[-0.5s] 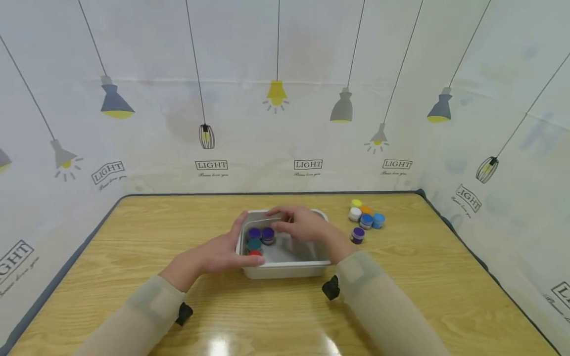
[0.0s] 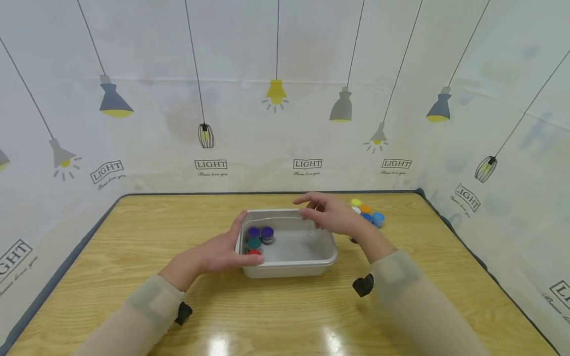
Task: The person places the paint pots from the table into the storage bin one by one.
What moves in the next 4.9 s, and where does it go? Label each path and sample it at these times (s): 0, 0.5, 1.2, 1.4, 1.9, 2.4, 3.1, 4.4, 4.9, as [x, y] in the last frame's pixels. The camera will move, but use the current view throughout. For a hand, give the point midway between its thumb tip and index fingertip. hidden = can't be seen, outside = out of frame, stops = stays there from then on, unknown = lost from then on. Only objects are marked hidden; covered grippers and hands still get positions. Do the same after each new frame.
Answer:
purple paint pot: [354, 239] [354, 239] [357, 234] [357, 234] [355, 235] [353, 228] [322, 223] [270, 244] [269, 246]
right hand: [297, 207] [335, 215] [352, 229] [352, 230] [351, 229] [349, 225] [321, 219] [270, 240] [270, 242]

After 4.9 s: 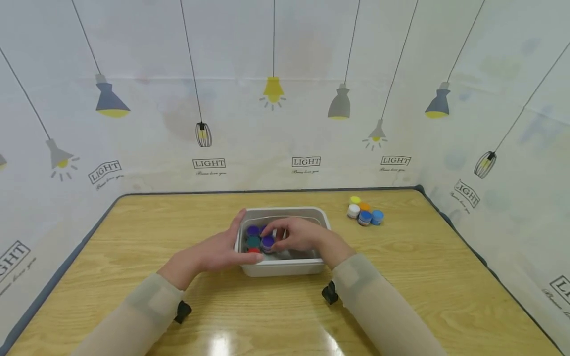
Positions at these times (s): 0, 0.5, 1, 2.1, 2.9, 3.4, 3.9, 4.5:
right hand: [269, 241] [268, 240] [268, 240] [276, 216] [345, 207] [373, 210] stops

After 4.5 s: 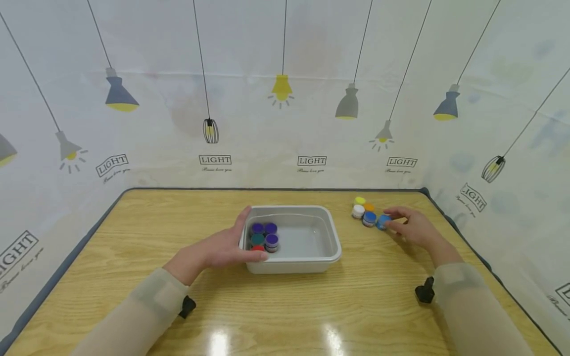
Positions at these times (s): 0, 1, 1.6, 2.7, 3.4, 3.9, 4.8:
light blue paint pot: [383, 222] [369, 222] [328, 220] [274, 242] [273, 251] stops
right hand: [379, 215] [366, 220] [327, 220] [276, 237] [274, 248] [274, 248] [307, 222]

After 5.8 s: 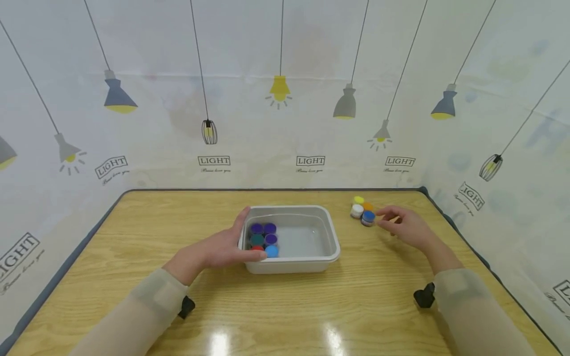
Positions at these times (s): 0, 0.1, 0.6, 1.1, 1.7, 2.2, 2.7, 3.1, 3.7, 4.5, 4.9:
blue paint pot: [368, 219] [368, 219] [368, 218] [367, 220] [365, 223] [356, 211] [335, 207] [310, 209] [288, 215] [284, 223] [284, 228]
right hand: [371, 216] [373, 215] [366, 214] [362, 216] [361, 219] [353, 210] [333, 207] [311, 209] [289, 214] [285, 222] [285, 225]

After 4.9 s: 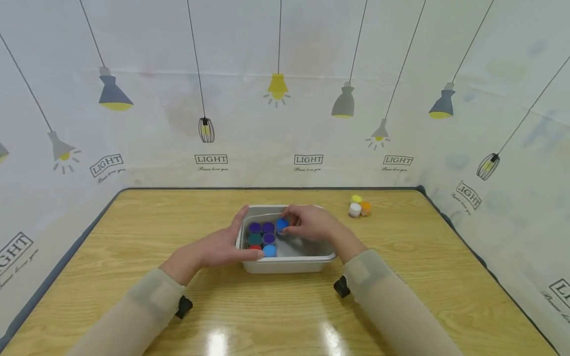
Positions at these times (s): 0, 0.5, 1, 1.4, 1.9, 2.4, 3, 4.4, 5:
right hand: [283, 224] [283, 226] [283, 225] [283, 225] [283, 215] [315, 196] [356, 209] [349, 214] [346, 208]

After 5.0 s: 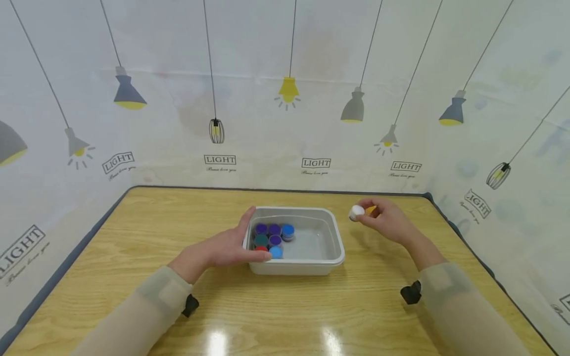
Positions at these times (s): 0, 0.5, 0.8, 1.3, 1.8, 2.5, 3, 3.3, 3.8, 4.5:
white paint pot: [356, 213] [328, 217] [310, 224] [293, 228] [291, 237] [289, 243] stops
right hand: [353, 212] [326, 216] [311, 223] [294, 228] [290, 235] stops

